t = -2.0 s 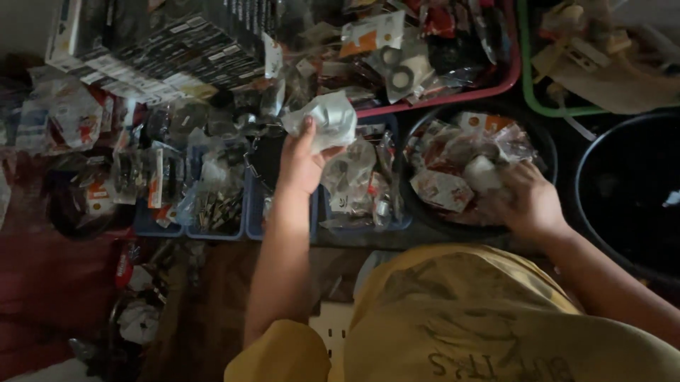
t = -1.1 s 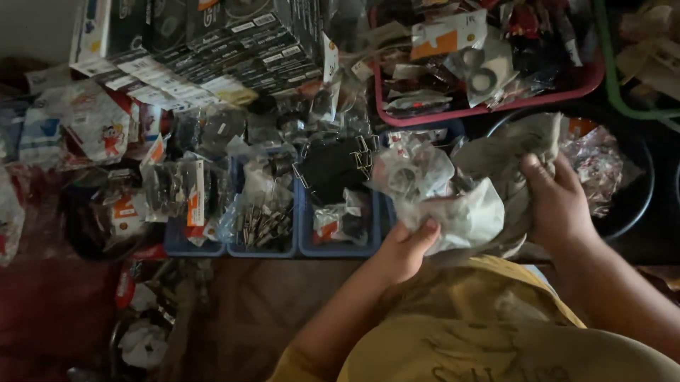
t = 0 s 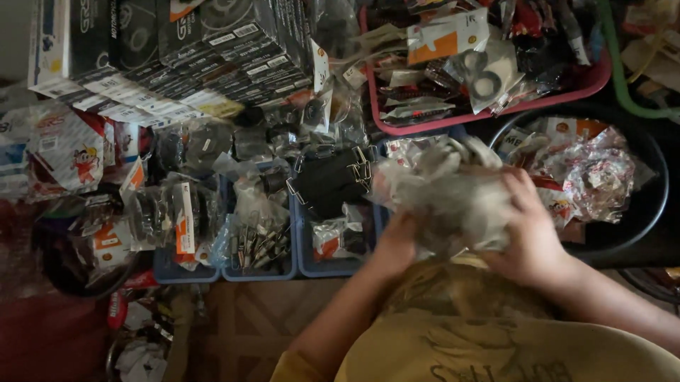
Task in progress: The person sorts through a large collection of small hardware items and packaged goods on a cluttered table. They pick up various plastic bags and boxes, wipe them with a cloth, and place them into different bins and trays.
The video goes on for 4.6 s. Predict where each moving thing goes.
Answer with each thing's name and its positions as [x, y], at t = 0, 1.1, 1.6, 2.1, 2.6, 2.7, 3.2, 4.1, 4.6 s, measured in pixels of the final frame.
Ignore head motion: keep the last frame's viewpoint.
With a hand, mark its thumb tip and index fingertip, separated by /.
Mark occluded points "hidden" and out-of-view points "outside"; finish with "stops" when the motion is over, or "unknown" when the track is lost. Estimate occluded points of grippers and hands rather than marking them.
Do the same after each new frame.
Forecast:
grey-white wiping cloth: [462, 191] [488, 190] [485, 185] [490, 185] [450, 152] [405, 171] [423, 172] [450, 200] [465, 208]
clear bag with metal ring part: [446, 210] [347, 198] [314, 198] stops
clear bag with metal ring part: [403, 182] [403, 182] [403, 182] [400, 189] [403, 179] [403, 178] [399, 172] [394, 163] [409, 169]
left hand: [414, 211]/[431, 202] [342, 207]/[336, 189] [355, 201]/[353, 166] [396, 210]/[396, 168] [375, 174]/[411, 166] [382, 175]/[417, 172] [399, 185]/[429, 214] [370, 160]/[397, 141] [415, 197]/[418, 183]
right hand: [451, 239]/[468, 206] [506, 185]/[512, 155] [494, 175]/[503, 149] [501, 175]/[513, 149] [445, 190]/[459, 148] [407, 213]/[393, 160] [424, 204]/[418, 168] [447, 234]/[444, 209] [482, 225]/[461, 182]

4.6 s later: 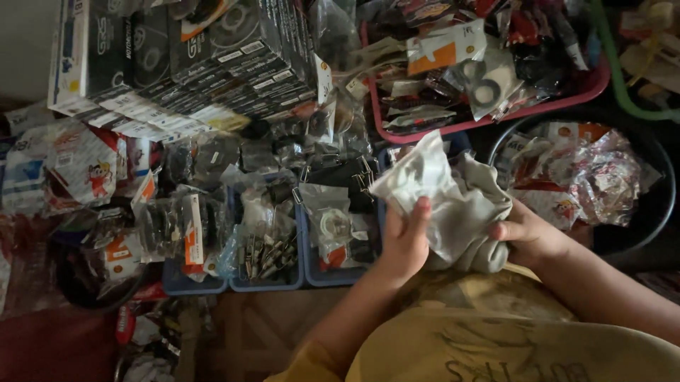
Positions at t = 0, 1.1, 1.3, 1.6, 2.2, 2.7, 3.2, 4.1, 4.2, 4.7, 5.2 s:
grey-white wiping cloth: [473, 218] [499, 198] [513, 178] [439, 187] [410, 154] [459, 214] [483, 202] [480, 199] stops
clear bag with metal ring part: [416, 180] [458, 140] [439, 147] [384, 120] [368, 144] [353, 165] [363, 170] [347, 204] [351, 202] [354, 198] [354, 197]
left hand: [423, 207]/[426, 194] [392, 195]/[375, 157] [433, 206]/[426, 161] [383, 148]/[418, 136] [388, 159]/[424, 143] [320, 172]/[359, 131] [331, 168]/[369, 139] [367, 217]/[380, 205] [390, 246]/[390, 224] [373, 236]/[370, 235] [365, 238]/[376, 222]
right hand: [490, 234]/[468, 192] [506, 183]/[505, 162] [495, 199]/[503, 184] [461, 223]/[448, 189] [401, 204]/[392, 165] [472, 232]/[450, 216] [501, 211]/[489, 175] [499, 201]/[492, 171] [501, 200]/[492, 170] [497, 203]/[482, 171] [498, 200]/[485, 167]

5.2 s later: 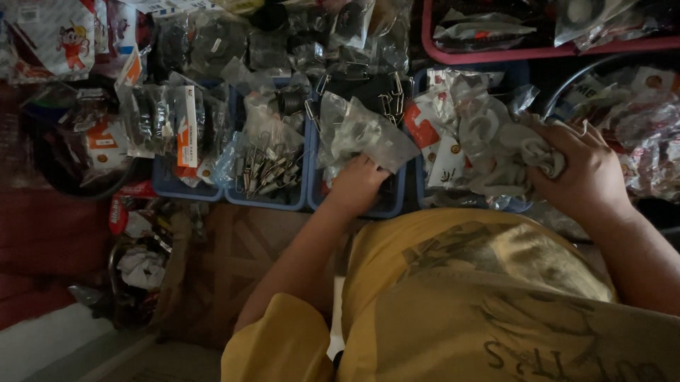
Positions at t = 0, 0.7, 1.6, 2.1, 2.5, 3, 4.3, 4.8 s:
grey-white wiping cloth: [523, 157] [514, 146] [547, 122] [547, 122] [547, 122] [547, 122] [539, 127] [551, 143]
clear bag with metal ring part: [372, 136] [370, 138] [390, 168] [400, 168] [404, 176] [407, 170] [358, 127] [367, 138]
left hand: [375, 184]/[391, 167] [381, 186]/[378, 187] [424, 202]/[428, 184] [391, 173]/[387, 159] [385, 172]/[395, 170] [410, 190]/[400, 165] [328, 118]/[318, 110] [473, 175]/[465, 136]
right hand: [540, 166]/[538, 124] [500, 169]/[515, 111] [425, 163]/[422, 163] [433, 162]/[421, 165] [433, 160]/[421, 167] [458, 162]/[444, 158] [513, 180]/[516, 131] unknown

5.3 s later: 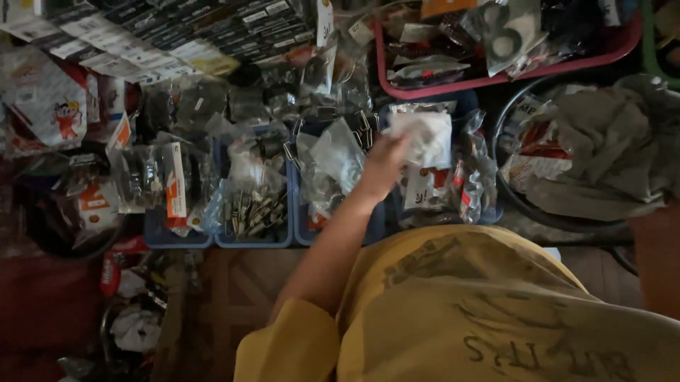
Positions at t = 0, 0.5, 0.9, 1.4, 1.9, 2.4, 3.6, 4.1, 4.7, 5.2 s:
grey-white wiping cloth: [533, 160] [544, 169] [528, 186] [566, 197] [550, 202] [553, 197] [529, 171] [527, 146] [464, 180] [494, 170]
clear bag with metal flange ring: [421, 139] [436, 150] [467, 174] [484, 176] [486, 171] [493, 177] [448, 148] [467, 154] [430, 210] [453, 205]
left hand: [406, 150]/[412, 140] [403, 165]/[434, 142] [434, 209]/[464, 150] [424, 161]/[444, 153] [435, 169]/[444, 159] [437, 193]/[447, 182] [398, 139]/[439, 127] [411, 159]/[431, 123] [416, 153]/[482, 141] [461, 207]/[456, 184]

